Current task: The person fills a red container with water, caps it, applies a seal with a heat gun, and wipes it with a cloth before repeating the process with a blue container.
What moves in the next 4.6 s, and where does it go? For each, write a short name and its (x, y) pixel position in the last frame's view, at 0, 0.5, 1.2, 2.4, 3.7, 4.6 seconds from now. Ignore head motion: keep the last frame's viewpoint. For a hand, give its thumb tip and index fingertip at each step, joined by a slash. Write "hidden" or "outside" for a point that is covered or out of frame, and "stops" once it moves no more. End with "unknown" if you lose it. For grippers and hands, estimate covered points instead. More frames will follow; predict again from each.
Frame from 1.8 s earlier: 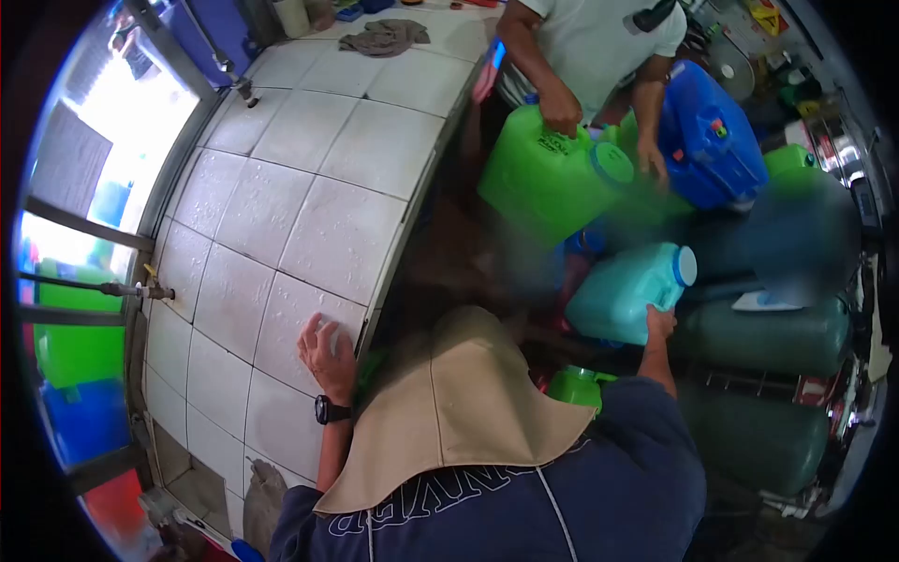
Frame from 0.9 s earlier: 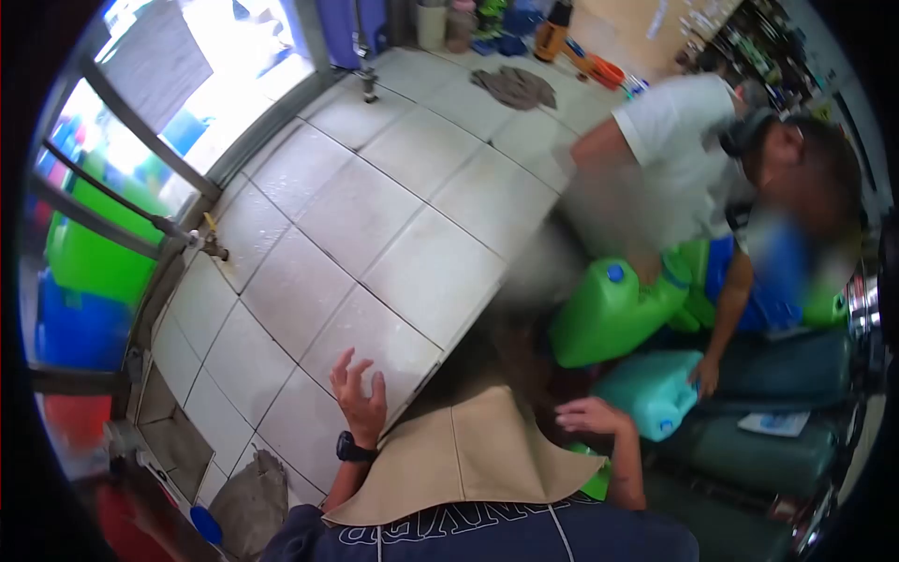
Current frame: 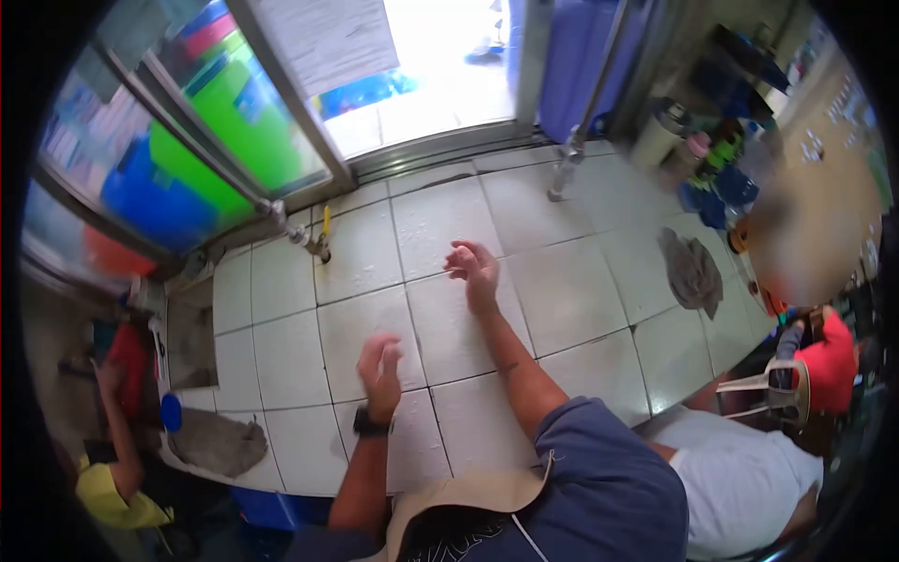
red water container: (131, 370) (131, 370) (131, 370) (219, 357) (233, 351) (233, 351)
round blue cap: (171, 413) (171, 413) hidden hidden (210, 422) (373, 464)
left hand: (386, 343)/(394, 350) (409, 287)/(417, 307) (413, 288)/(418, 304) (124, 387)/(111, 339) (220, 426)/(211, 425) (395, 489)/(382, 481)
right hand: (463, 247)/(454, 243) (410, 277)/(405, 276) (417, 278)/(410, 280) (319, 225)/(316, 217) (349, 247)/(345, 246) (406, 405)/(411, 415)

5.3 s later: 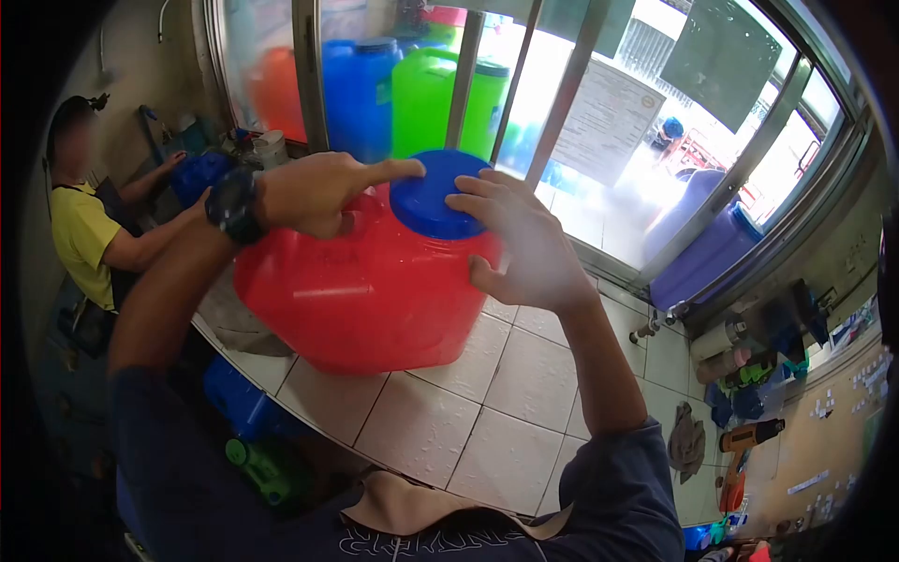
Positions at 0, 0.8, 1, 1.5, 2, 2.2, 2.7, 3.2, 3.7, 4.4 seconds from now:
red water container: (368, 281) (536, 306) (541, 219) (473, 295) (282, 173) (249, 167) (263, 190) (256, 187) (295, 189) (506, 350)
round blue cap: (441, 194) (557, 249) (334, 191) (371, 193) (301, 88) (222, 83) (234, 95) (245, 107) (283, 101) (678, 404)
left hand: (355, 211)/(414, 164) (463, 296)/(429, 203) (453, 298)/(411, 200) (362, 277)/(354, 194) (259, 67)/(267, 41) (240, 66)/(244, 51) (277, 92)/(280, 79) (263, 89)/(270, 68) (245, 95)/(257, 61) (581, 325)/(624, 303)
right hand: (483, 255)/(459, 204) (714, 337)/(705, 306) (707, 341)/(702, 315) (633, 323)/(616, 306) (322, 233)/(323, 236) (297, 226)/(291, 221) (299, 247)/(284, 239) (292, 231)/(292, 227) (362, 244)/(370, 246) (653, 451)/(641, 342)

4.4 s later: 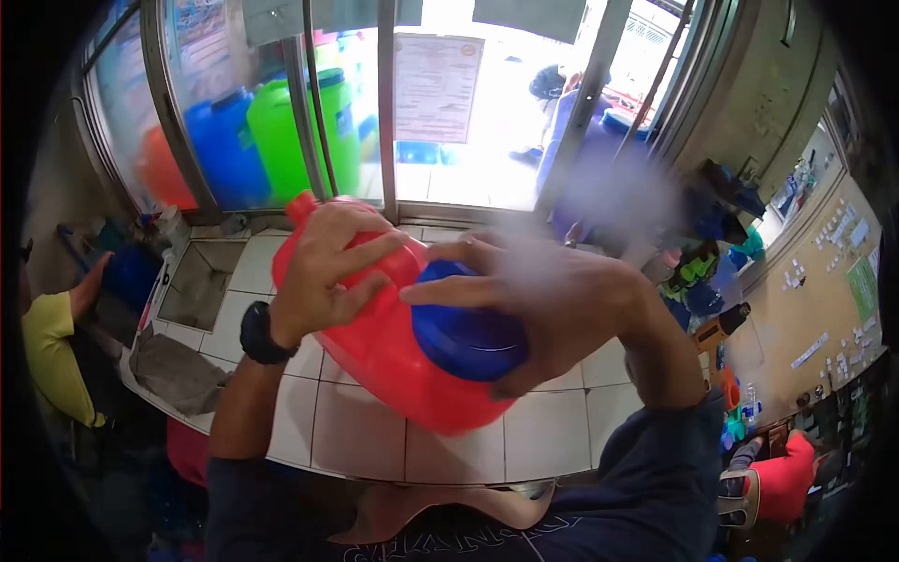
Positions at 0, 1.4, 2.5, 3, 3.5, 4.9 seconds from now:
red water container: (386, 330) (165, 239) (489, 278) (632, 316) (634, 337) (584, 350)
round blue cap: (469, 323) hidden (549, 361) (623, 350) stops
left hand: (379, 278)/(403, 241) (155, 262)/(154, 262) (478, 286)/(455, 213) (656, 320)/(650, 257) (661, 351)/(670, 287) (712, 359)/(708, 359)
right hand: (501, 386)/(420, 271) (166, 260)/(155, 205) (511, 367)/(513, 333) (571, 262)/(564, 256) (614, 274)/(605, 268) (754, 278)/(755, 268)

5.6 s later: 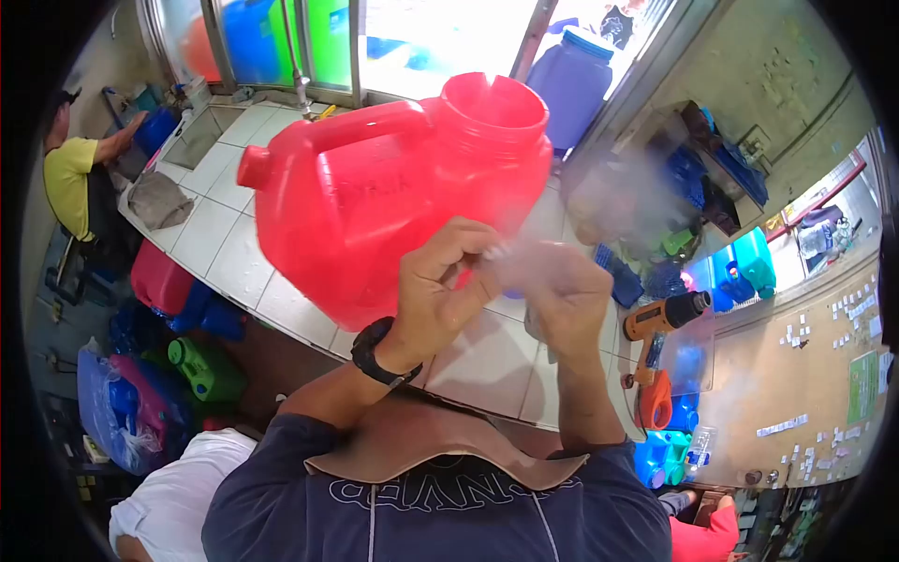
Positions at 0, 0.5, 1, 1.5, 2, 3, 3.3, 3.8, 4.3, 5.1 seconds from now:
white printed shrink seal: (496, 254) (350, 191) (276, 171) (234, 160) (233, 168) (271, 170) (269, 170) (266, 168) stops
yellow and black heat gun: (662, 316) (662, 316) (662, 316) (662, 316) (662, 316) (593, 171) (506, 112) (500, 113) (491, 117) (492, 129)
left hand: (504, 271)/(506, 244) (233, 215)/(224, 145) (252, 189)/(236, 158) (228, 174)/(234, 143) (232, 192)/(221, 170) (259, 197)/(242, 164) (257, 196)/(243, 164) (259, 193)/(240, 151) (255, 206)/(240, 127) (239, 187)/(237, 122)
right hand: (518, 275)/(522, 240) (359, 194)/(358, 179) (218, 174)/(221, 150) (578, 303)/(580, 294) (644, 355)/(652, 359) (586, 229)/(645, 223) (505, 176)/(570, 144) (500, 183)/(563, 148) (493, 191)/(556, 153) (488, 203)/(550, 167)

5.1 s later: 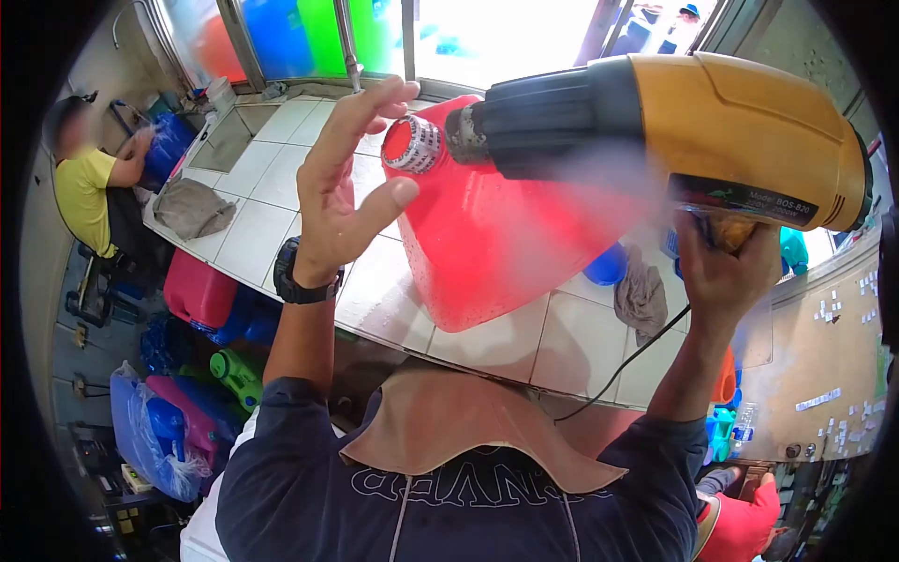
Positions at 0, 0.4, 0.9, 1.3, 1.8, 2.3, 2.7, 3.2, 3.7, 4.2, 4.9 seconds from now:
red water container: (506, 232) (506, 232) (506, 232) (506, 232) (506, 232) (506, 232) (506, 232) (516, 181) (549, 147) (519, 154) (519, 154)
white printed shrink seal: (419, 145) (419, 145) (425, 135) (400, 151) (405, 148) (374, 158) (355, 164) (355, 164) (355, 164) hidden hidden
yellow and black heat gun: (681, 136) (705, 198) (730, 312) (726, 299) stops
left hand: (409, 167)/(395, 80) (371, 114)/(392, 113) (424, 171)/(440, 142) (404, 168)/(408, 113) (426, 128)/(415, 93) (398, 147)/(383, 151) (363, 212)/(369, 200) (429, 282)/(399, 264) (443, 113)/(472, 107) (451, 218)/(448, 212) (604, 308)/(604, 304)
right hand: (681, 204)/(739, 182) (693, 241)/(723, 231) (726, 330)/(702, 331) (725, 317)/(705, 317) (674, 280)/(666, 273) (654, 291)/(656, 281) (655, 288)/(657, 280) (621, 158)/(597, 146) (612, 206)/(636, 182) (655, 282)/(661, 269) (687, 243)/(689, 236)

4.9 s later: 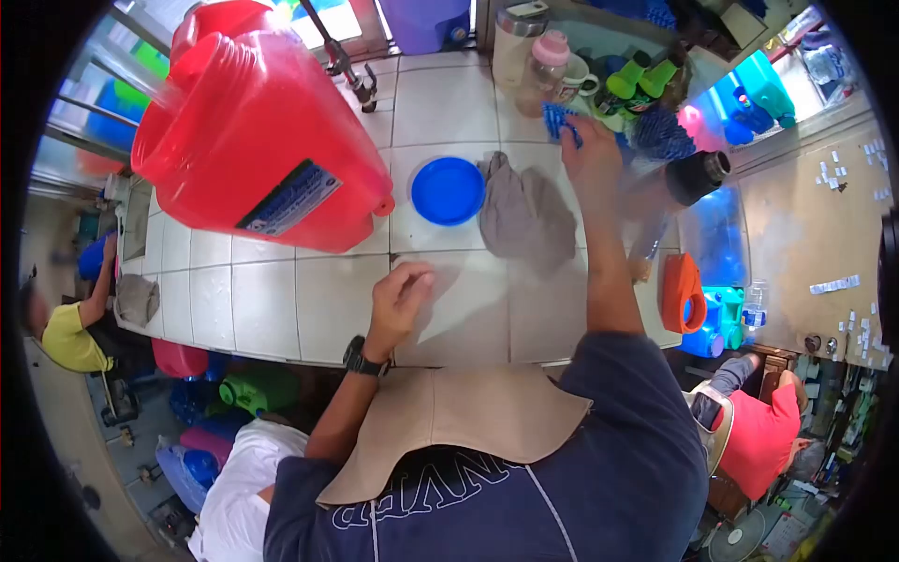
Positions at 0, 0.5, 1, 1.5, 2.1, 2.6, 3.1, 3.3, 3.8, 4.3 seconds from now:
yellow and black heat gun: (677, 185) (677, 185) (677, 185) (677, 185) (677, 185) (677, 185) (677, 185) (677, 185) (552, 171) (499, 164)
blue printed shrink seal: (560, 122) (431, 245) (420, 257) (408, 250) (407, 200) (388, 213) (387, 205) stops
left hand: (427, 277)/(431, 269) (400, 252)/(418, 257) (404, 258)/(405, 256) (404, 254)/(409, 247) (383, 248)/(389, 242) (395, 233)/(373, 204) (387, 230)/(378, 208) (380, 222)/(379, 207) (373, 220)/(385, 202) (374, 218)/(385, 199)
right hand: (562, 132)/(566, 120) (443, 256)/(437, 237) (431, 253)/(433, 244) (424, 235)/(416, 228) (423, 205)/(428, 174) (393, 218)/(395, 185) (506, 203)/(517, 178) (666, 220)/(665, 227) (550, 220)/(584, 198) (502, 213)/(532, 191)

